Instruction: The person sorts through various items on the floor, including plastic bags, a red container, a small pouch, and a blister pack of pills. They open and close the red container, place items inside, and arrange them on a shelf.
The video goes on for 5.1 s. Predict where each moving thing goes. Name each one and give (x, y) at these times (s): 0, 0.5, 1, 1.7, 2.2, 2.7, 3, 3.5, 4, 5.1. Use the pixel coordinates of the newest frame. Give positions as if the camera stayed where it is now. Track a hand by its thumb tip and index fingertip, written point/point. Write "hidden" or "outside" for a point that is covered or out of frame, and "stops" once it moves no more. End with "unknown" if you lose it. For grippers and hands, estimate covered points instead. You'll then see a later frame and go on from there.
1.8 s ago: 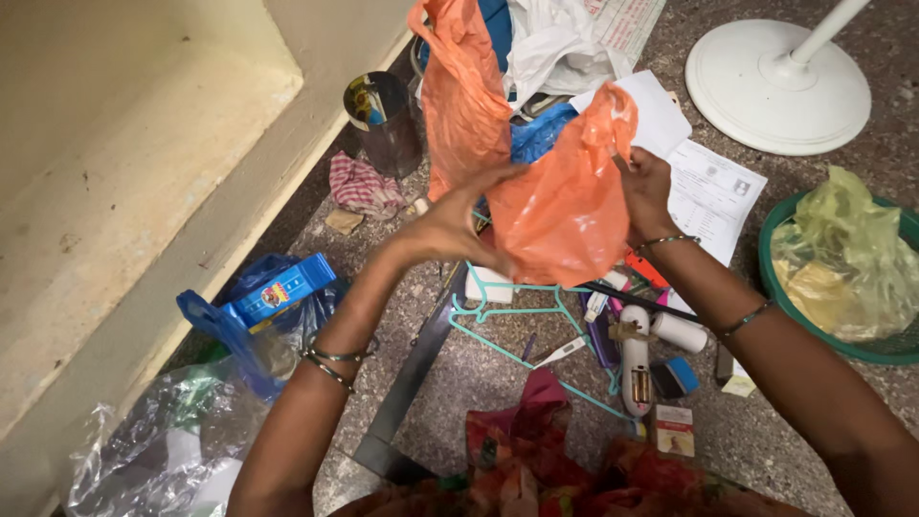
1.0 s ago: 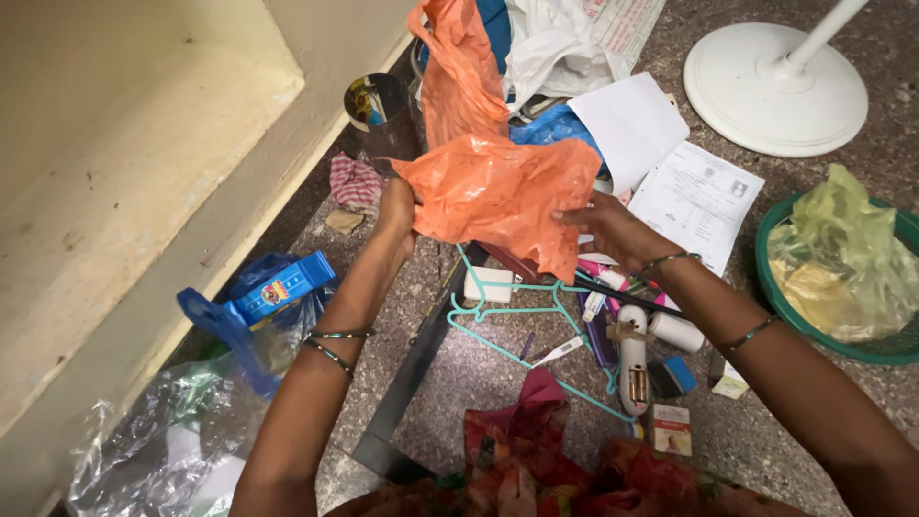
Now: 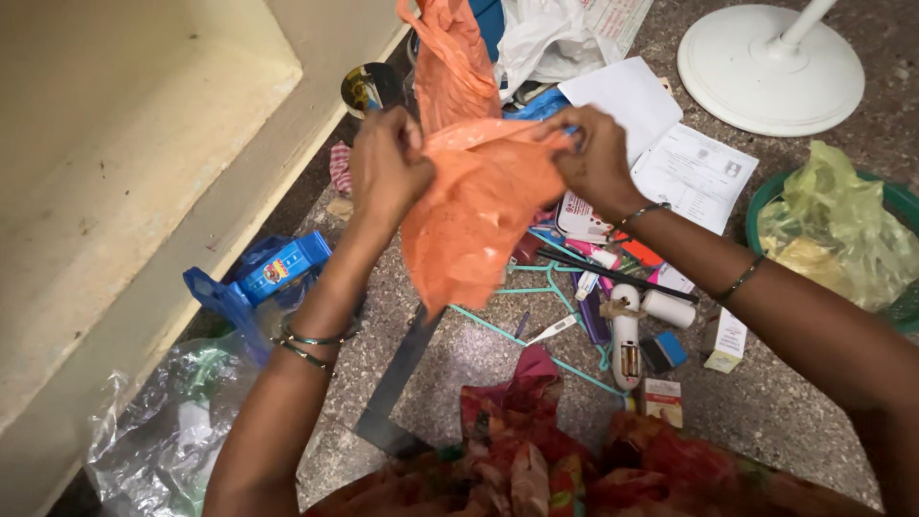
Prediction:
orange plastic bag with cut-out handle: (474, 208) (484, 167) (539, 247) (544, 159) (502, 163) (406, 179) (429, 177) (365, 150) (405, 205) (479, 348)
dark red oblong case: (527, 247) (527, 247) hidden hidden hidden (480, 245) (496, 254) (549, 308) (585, 223) (526, 253)
left hand: (422, 159)/(414, 147) (450, 144)/(431, 138) (506, 187)/(538, 146) (521, 208)/(577, 156) (428, 156)/(456, 92) (332, 157)/(341, 95) (327, 172)/(324, 92) (243, 127)/(210, 25) (383, 174)/(396, 144) (520, 245)/(536, 249)
right hand: (562, 154)/(545, 138) (550, 213)/(521, 143) (496, 189)/(484, 166) (474, 126)/(462, 112) (461, 173)/(451, 177) (490, 237)/(501, 212) (509, 293)/(513, 246) (570, 339)/(565, 295) (601, 225)/(592, 212) (553, 246)/(532, 217)

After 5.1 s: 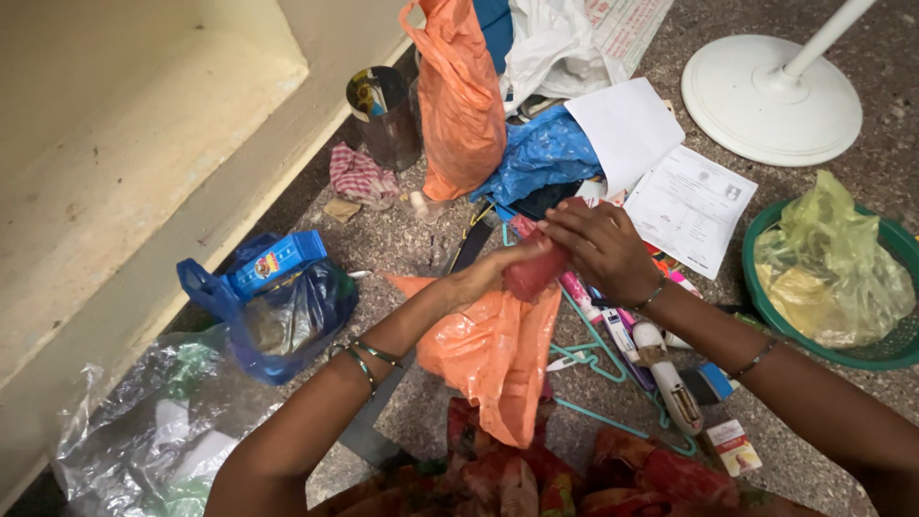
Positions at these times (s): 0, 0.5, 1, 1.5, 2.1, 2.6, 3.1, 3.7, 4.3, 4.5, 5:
orange plastic bag with cut-out handle: (488, 352) (444, 357) (289, 378) (116, 416) (81, 405) (79, 370) (136, 372) (146, 402) (254, 164) (292, 175) (367, 205)
dark red oblong case: (543, 258) (507, 237) (303, 223) outside hidden hidden hidden hidden hidden hidden hidden
left hand: (534, 252)/(549, 257) (472, 266)/(490, 252) (243, 251)/(282, 253) outside (49, 380)/(86, 399) (116, 374)/(127, 379) (234, 366)/(229, 357) (95, 269)/(100, 258) (246, 195)/(207, 153) (306, 187)/(270, 179) (413, 217)/(413, 166)
right hand: (568, 254)/(549, 224) (584, 214)/(553, 142) (329, 253)/(292, 174) outside unknown

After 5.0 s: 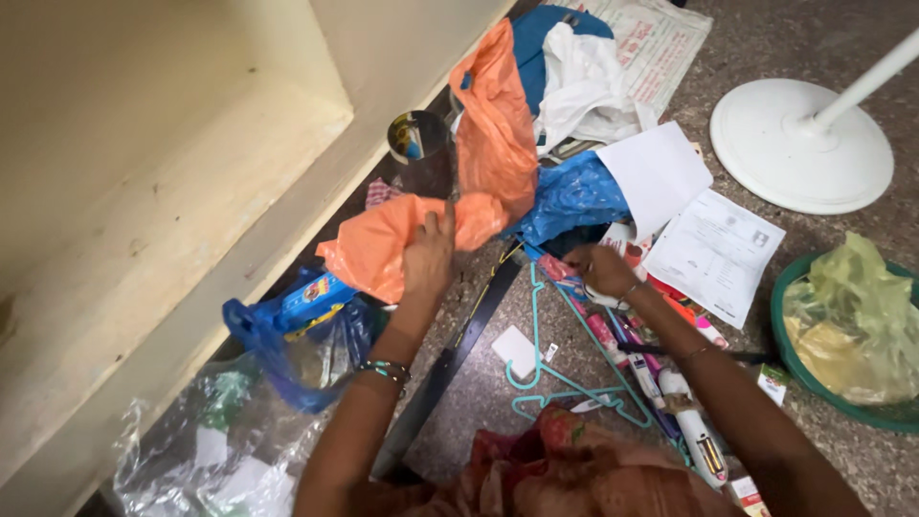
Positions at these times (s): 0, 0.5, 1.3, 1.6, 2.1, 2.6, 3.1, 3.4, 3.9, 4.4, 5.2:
orange plastic bag with cut-out handle: (402, 241) (412, 254) (501, 215) (490, 192) (452, 199) (516, 200) (487, 131) (519, 165) (544, 235) (534, 267) (543, 269)
black tablet: (572, 241) (572, 241) (573, 283) (589, 290) (728, 239) (595, 233) (594, 226) (576, 236) (548, 252) (524, 265) (548, 250)
white case with red print: (626, 247) (632, 275) (661, 391) stops
orange and blue plastic toy: (680, 303) (680, 303) (680, 303) (680, 303) (680, 303) (680, 303) (680, 303) (680, 303) (680, 303) (691, 291) (700, 282)
left hand: (445, 252)/(446, 204) (469, 265)/(468, 249) (464, 208)/(470, 185) (460, 205)/(471, 165) (471, 203)/(484, 179) (465, 198)/(483, 140) (535, 226)/(576, 190) (572, 260)/(626, 234) (599, 267)/(663, 220) (498, 215)/(504, 186) (535, 257)/(558, 211)
right hand: (578, 270)/(567, 261) (586, 337)/(590, 305) (575, 307)/(618, 268) (601, 303)/(620, 296) (792, 263)/(823, 247) (657, 267)/(672, 250) (613, 206)/(614, 195) (599, 229)/(589, 223) (516, 278)/(505, 263) (608, 231)/(591, 195) (688, 335)/(699, 302)

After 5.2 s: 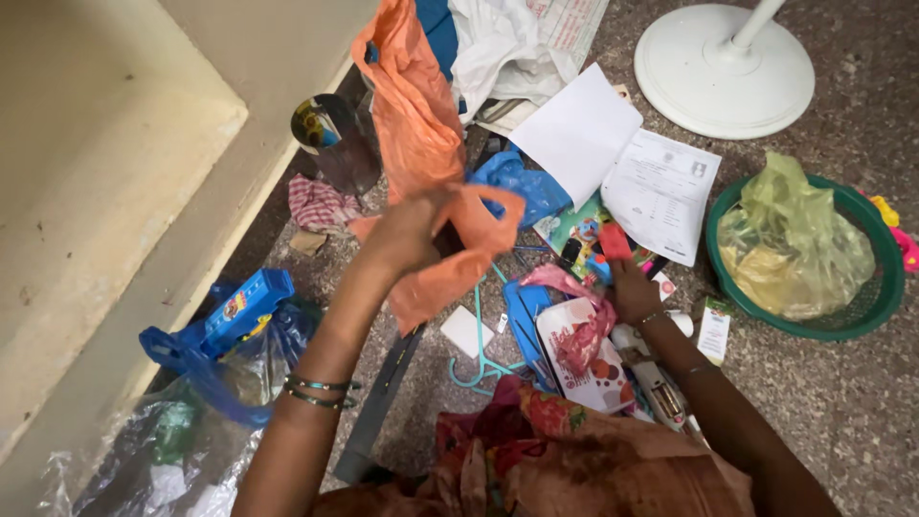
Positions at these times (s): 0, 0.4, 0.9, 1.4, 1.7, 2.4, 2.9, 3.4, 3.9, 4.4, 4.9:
orange plastic bag with cut-out handle: (445, 258) (439, 314) (423, 293) (421, 294) (445, 287) (426, 254) (433, 258) (442, 266) (439, 282) (438, 277) (480, 265)
black tablet: (448, 238) hidden hidden hidden hidden hidden (432, 239) (441, 244) (440, 262) (459, 254) (478, 245)
orange and blue plastic toy: (613, 243) (619, 254) (601, 250) (567, 211) (458, 230) hidden hidden hidden hidden hidden hidden
left hand: (435, 248)/(451, 197) (441, 285)/(462, 240) (418, 255)/(422, 255) (438, 294)/(432, 206) (445, 268)/(430, 176) (416, 229)/(396, 164) (415, 243)/(408, 171) (423, 255)/(417, 181) (424, 269)/(419, 190) (428, 249)/(404, 177) (472, 250)/(458, 170)
right hand: (607, 295)/(612, 262) (617, 266)/(622, 265) (597, 270)/(617, 253) (572, 234)/(551, 206) (468, 273)/(451, 222) (540, 235)/(538, 227) (545, 265)/(556, 232) (527, 312)/(526, 285) (570, 228)/(567, 231) (482, 231)/(470, 204) (639, 246)/(631, 232)

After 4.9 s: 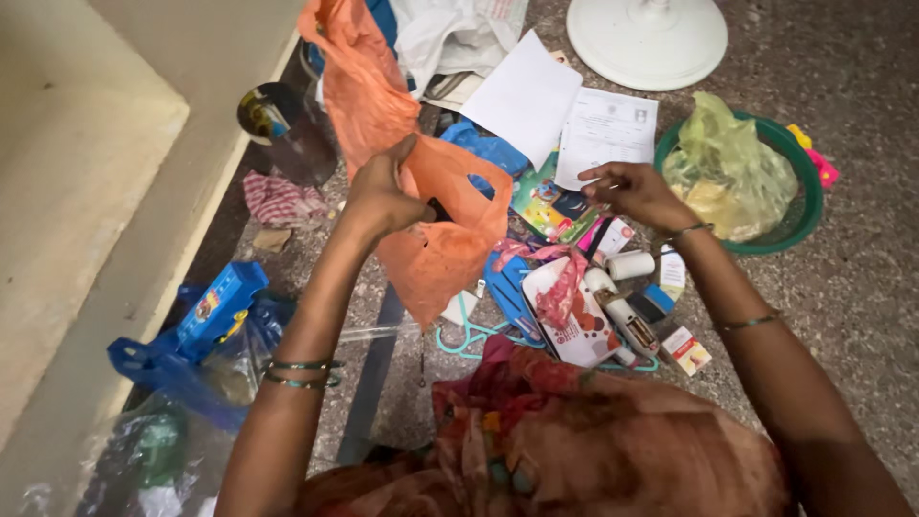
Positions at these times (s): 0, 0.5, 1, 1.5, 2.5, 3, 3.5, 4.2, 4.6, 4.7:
orange plastic bag with cut-out handle: (442, 230) (458, 231) (430, 230) (412, 233) (397, 228) (394, 229) (392, 226) (366, 223) (361, 227) (365, 233)
black tablet: (438, 210) (462, 206) (432, 210) (417, 213) (401, 212) (399, 215) (392, 211) (369, 219) (356, 219) (359, 223)
white case with red print: (570, 312) (596, 307) (634, 257) (636, 245) stops
blue pencil box: (508, 292) (508, 292) (508, 292) (531, 285) (505, 280) (505, 297) (470, 402) (535, 222) (572, 221) (567, 227)
crumpled pink wrapper: (560, 287) (593, 292) (633, 256) (633, 234) stops
left hand: (432, 215)/(408, 139) (454, 207)/(437, 134) (414, 210)/(392, 140) (394, 213)/(371, 142) (366, 211)/(338, 139) (365, 214)/(338, 140) (359, 216)/(329, 143) (316, 221)/(294, 141) (308, 215)/(299, 150) (315, 217)/(308, 153)
right hand: (593, 194)/(584, 182) (556, 366)/(560, 307) (608, 304)/(610, 259) (563, 323)/(557, 302) (541, 318)/(549, 311) (538, 298)/(536, 275) (523, 372)/(512, 354) (561, 231)/(567, 215) (576, 263)/(564, 246) (567, 270)/(556, 241)

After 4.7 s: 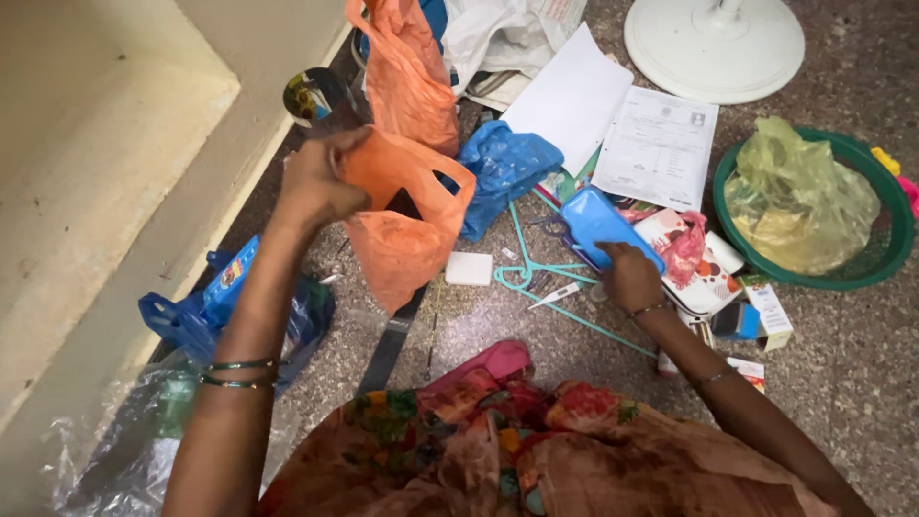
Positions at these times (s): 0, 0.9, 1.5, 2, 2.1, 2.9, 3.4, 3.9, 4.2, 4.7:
orange plastic bag with cut-out handle: (405, 215) (479, 225) (376, 161) (367, 183) (373, 197) (394, 209) stops
white case with red print: (689, 264) (689, 264) (689, 264) (689, 264) (689, 264) (689, 264) (689, 264) (718, 250) (719, 257) (719, 257)
blue pencil box: (609, 230) (615, 238) (588, 250) (568, 192) (543, 210) (534, 218) stops
crumpled pink wrapper: (684, 250) (684, 250) (684, 250) (684, 250) (684, 250) (684, 250) (684, 250) (721, 234) (715, 253) (715, 253)
left hand: (363, 193)/(361, 129) (484, 212)/(469, 144) (328, 145)/(305, 94) (411, 208)/(415, 159) (419, 199)/(420, 170) (520, 289)/(524, 286) (543, 291)/(531, 275) (530, 285)/(528, 282) (524, 273)/(521, 274) (553, 254)/(571, 259)
right hand: (603, 273)/(596, 243) (515, 272)/(509, 229) (611, 282)/(627, 262) (583, 218)/(588, 205) (573, 238)/(576, 212) (588, 296)/(586, 290) (586, 304)/(579, 292) (676, 266)/(668, 242) (638, 275)/(630, 260) (622, 294)/(618, 280)

